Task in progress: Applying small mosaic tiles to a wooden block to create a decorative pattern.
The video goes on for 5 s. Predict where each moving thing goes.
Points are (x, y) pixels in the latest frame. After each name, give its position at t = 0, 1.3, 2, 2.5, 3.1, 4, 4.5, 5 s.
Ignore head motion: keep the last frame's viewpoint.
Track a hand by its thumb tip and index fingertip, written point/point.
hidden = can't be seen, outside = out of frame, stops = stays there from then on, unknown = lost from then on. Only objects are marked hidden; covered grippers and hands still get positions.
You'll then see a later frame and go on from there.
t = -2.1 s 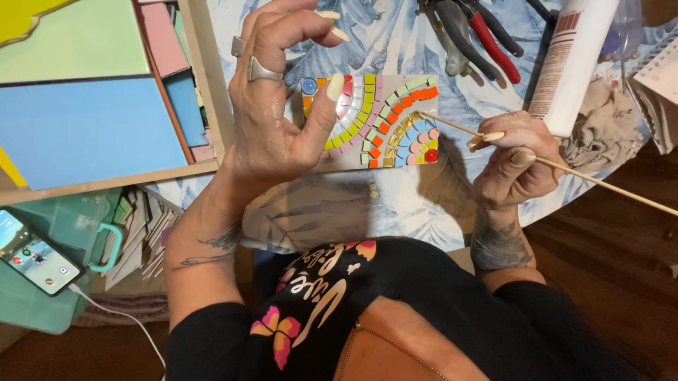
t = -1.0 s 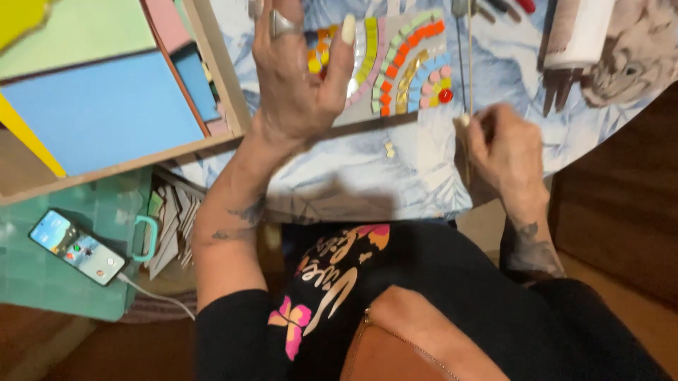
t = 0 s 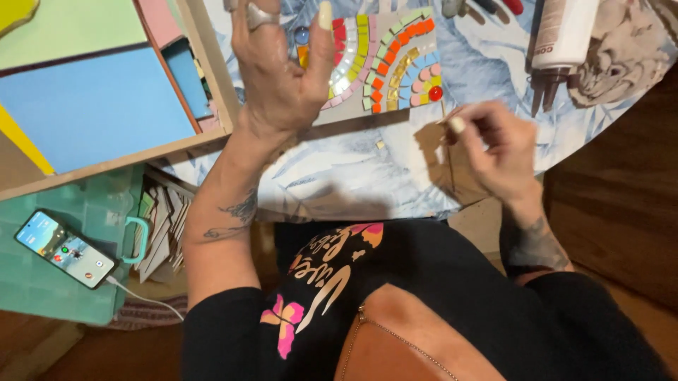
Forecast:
small gold mosaic tile: (446, 124) (434, 47) (427, 45) (423, 43) stops
right hand: (451, 122)/(451, 122) (445, 54)/(448, 34) (434, 47)/(439, 31) (429, 43)/(435, 28) (445, 32)/(444, 19) (438, 42)/(435, 33) (438, 37)/(432, 27) (437, 38)/(432, 27)

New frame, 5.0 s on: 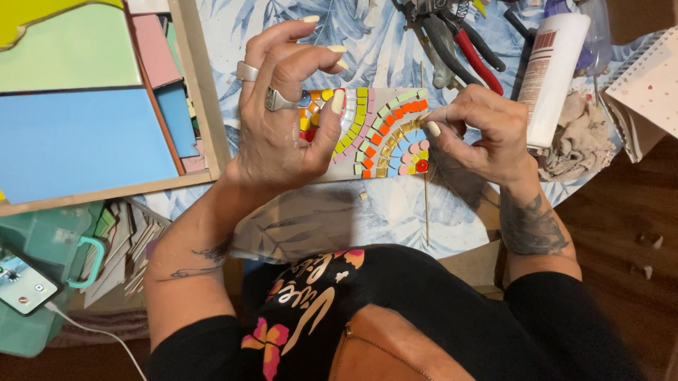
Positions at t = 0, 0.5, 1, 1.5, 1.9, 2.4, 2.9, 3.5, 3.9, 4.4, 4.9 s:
small gold mosaic tile: (363, 195) (363, 195) (363, 195) (363, 195) (363, 195) (411, 194) (457, 163) (432, 122) (422, 121) stops
right hand: (433, 123)/(429, 113) (432, 124)/(426, 112) (430, 124)/(425, 114) (460, 168)/(456, 167) (371, 214)/(377, 197) (418, 201)/(415, 199) (464, 177)/(463, 158) (437, 129)/(438, 118) (444, 124)/(443, 112) (450, 127)/(440, 124) (447, 126)/(436, 123)

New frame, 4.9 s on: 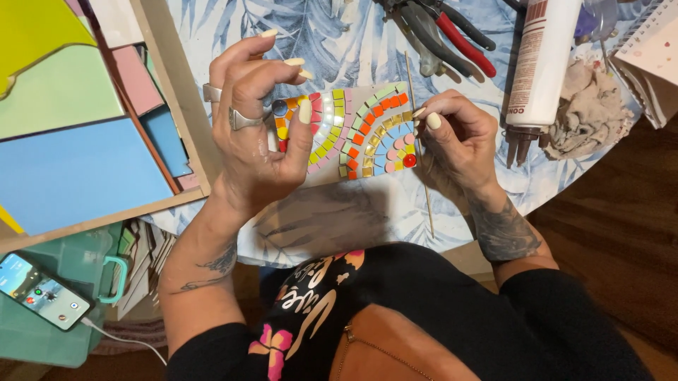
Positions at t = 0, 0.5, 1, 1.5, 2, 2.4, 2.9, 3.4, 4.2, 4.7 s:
left hand: (301, 108)/(292, 72) (303, 109)/(294, 74) (297, 115)/(291, 78) (298, 115)/(291, 78) (297, 117)/(290, 80) (297, 117)/(290, 81) (296, 115)/(291, 82) (301, 110)/(292, 74) (315, 111)/(296, 54) (325, 212)/(237, 88)
right hand: (431, 119)/(422, 117) (445, 121)/(426, 113) (432, 126)/(415, 115) (432, 125)/(415, 114) (432, 126)/(416, 114) (431, 125)/(416, 114) (431, 124)/(414, 113) (460, 119)/(435, 106) (458, 141)/(450, 115) (436, 170)/(447, 172)

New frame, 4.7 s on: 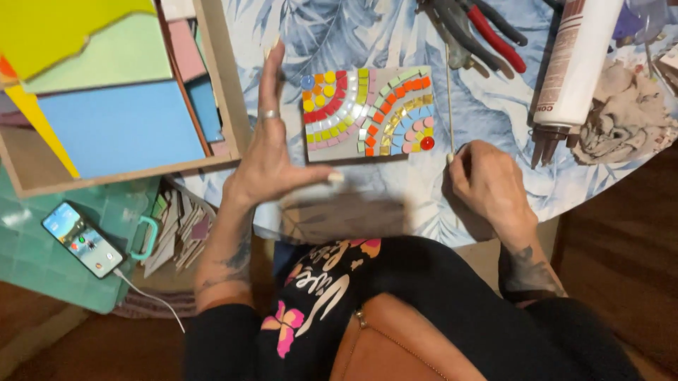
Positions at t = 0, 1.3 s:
thin wooden skewer: (450, 132) (621, 124)
left hand: (338, 179)/(270, 54) (338, 170)/(310, 86)
right hand: (454, 160)/(466, 164) (628, 122)/(625, 118)

